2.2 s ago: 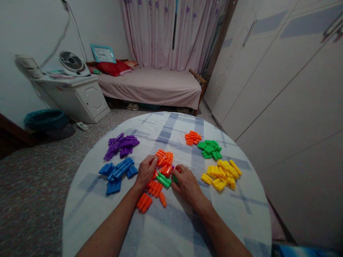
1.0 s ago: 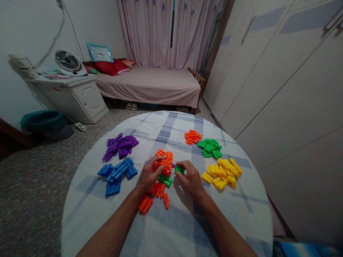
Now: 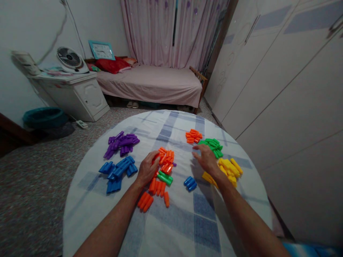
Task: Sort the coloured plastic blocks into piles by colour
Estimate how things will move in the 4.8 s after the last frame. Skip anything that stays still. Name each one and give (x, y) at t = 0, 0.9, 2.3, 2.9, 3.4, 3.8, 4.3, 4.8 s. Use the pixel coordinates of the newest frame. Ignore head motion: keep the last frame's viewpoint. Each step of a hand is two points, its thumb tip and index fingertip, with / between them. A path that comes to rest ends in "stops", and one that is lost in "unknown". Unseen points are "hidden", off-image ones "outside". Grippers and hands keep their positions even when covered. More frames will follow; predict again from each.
small purple block: (175, 165) (185, 155) hidden hidden hidden hidden hidden hidden
long green block: (165, 178) (165, 178) (165, 178) (165, 178) (169, 175) (184, 168) (214, 144) hidden
left hand: (159, 158)/(161, 153) (160, 158)/(163, 155) (135, 147)/(135, 142) (158, 177)/(162, 171) (161, 170)/(161, 162) (155, 165)/(157, 160) (157, 164)/(160, 160) (157, 164)/(160, 161)
right hand: (194, 152)/(193, 149) (189, 159)/(188, 158) (190, 170)/(187, 166) (182, 174)/(180, 172) (171, 180)/(169, 174) (190, 174)/(188, 169) (214, 148)/(216, 145) (204, 150)/(204, 145)

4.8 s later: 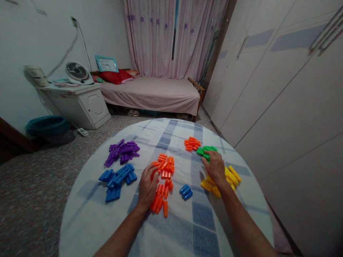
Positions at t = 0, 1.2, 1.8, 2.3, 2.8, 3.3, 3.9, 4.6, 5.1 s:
small heap of orange blocks: (192, 144) (190, 142) (187, 140) (182, 138) stops
orange block: hidden (162, 157) (162, 157) (162, 157) (162, 157) (161, 159) (178, 145) (182, 147) (182, 147)
right hand: (203, 158)/(202, 153) (193, 140)/(194, 135) (185, 145)/(187, 135) (182, 143)/(186, 135) (177, 146)/(175, 137) (165, 162)/(158, 158) (176, 148)/(176, 143) (178, 149)/(177, 146) (169, 178)/(168, 167)

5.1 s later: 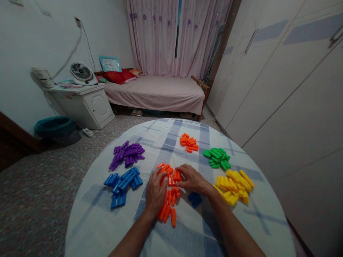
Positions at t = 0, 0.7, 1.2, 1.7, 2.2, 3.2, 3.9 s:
orange block: (177, 175) (178, 172) (197, 150) (196, 150) (196, 150) hidden hidden
orange block: (169, 171) (169, 171) (169, 171) (169, 171) (166, 174) (195, 144) hidden
left hand: (165, 178)/(168, 175) (165, 179)/(169, 175) (165, 180)/(169, 176) (166, 179)/(169, 175) (165, 180)/(165, 169) (164, 178)/(167, 172) (159, 175)/(160, 166)
right hand: (176, 183)/(175, 171) (182, 176)/(180, 170) (195, 153)/(199, 149) (197, 155)/(199, 148) (171, 176)/(165, 165) (192, 145)/(195, 141) (187, 150)/(187, 143)

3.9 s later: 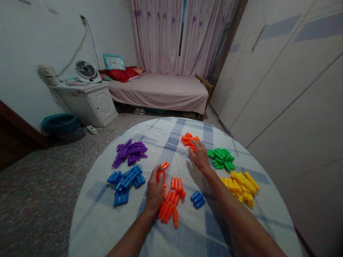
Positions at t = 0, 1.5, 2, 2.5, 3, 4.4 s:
orange block: (165, 166) (165, 165) (170, 161) (192, 146) hidden hidden
orange block: (176, 183) (176, 183) (176, 183) (176, 183) (178, 184) (200, 147)
left hand: (162, 173)/(162, 165) (160, 171)/(162, 165) (160, 171)/(162, 165) (161, 171)/(162, 166) (166, 174)/(170, 173) (166, 174)/(171, 173)
right hand: (190, 149)/(190, 142) (173, 160)/(169, 154) (170, 163)/(169, 158) (191, 149)/(190, 144) (177, 192)/(175, 178) (199, 149)/(199, 145)

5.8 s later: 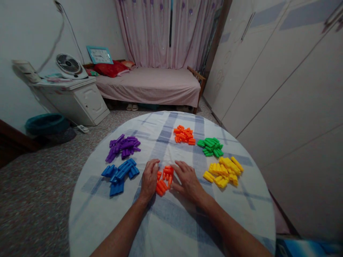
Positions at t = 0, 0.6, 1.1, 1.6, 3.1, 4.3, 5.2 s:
blue block: hidden (188, 182) (184, 180) (125, 179) hidden hidden hidden
orange block: hidden hidden hidden (170, 169) (179, 157) (182, 144) hidden
orange block: hidden hidden hidden (165, 193) (169, 164) (168, 162) (176, 140)
orange block: hidden hidden hidden (160, 184) (166, 167) (165, 166) (163, 162)
left hand: (156, 164)/(160, 161) (186, 184)/(186, 177) (183, 184)/(184, 175) (135, 183)/(135, 173) (171, 168)/(174, 165) (168, 167)/(171, 164) (164, 163)/(166, 156)
right hand: (172, 183)/(170, 166) (195, 156)/(189, 156) (192, 157)/(186, 158) (188, 159)/(184, 159) (181, 158)/(180, 157) (168, 167)/(164, 159) (174, 149)/(170, 145)

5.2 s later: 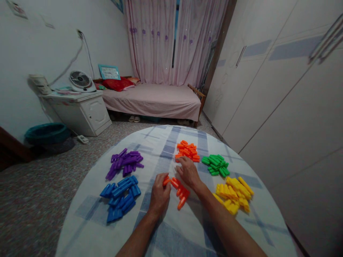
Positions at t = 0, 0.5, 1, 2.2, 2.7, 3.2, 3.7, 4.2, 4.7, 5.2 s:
orange block: (167, 181) (167, 180) (186, 160) hidden hidden hidden hidden hidden hidden hidden
orange block: (175, 183) (175, 183) (175, 183) (174, 183) (172, 180) (172, 180) (172, 181) (176, 159) (178, 156) (178, 156)
bunch of orange blocks: (183, 196) (183, 196) (183, 196) (187, 199) (194, 163) (187, 156) hidden hidden hidden hidden
left hand: (168, 182)/(170, 174) (167, 184)/(166, 170) (169, 182)/(168, 172) (174, 185)/(175, 181) (174, 182)/(173, 178) (174, 183)/(173, 178) (175, 183)/(173, 178) (176, 161)/(175, 157) (175, 155)/(175, 153) (176, 188)/(178, 184)
right hand: (178, 167)/(174, 162) (171, 185)/(165, 175) (185, 165)/(183, 160) (185, 204)/(182, 193) (189, 165)/(191, 159) (185, 160)/(187, 154) (185, 193)/(180, 190) stops

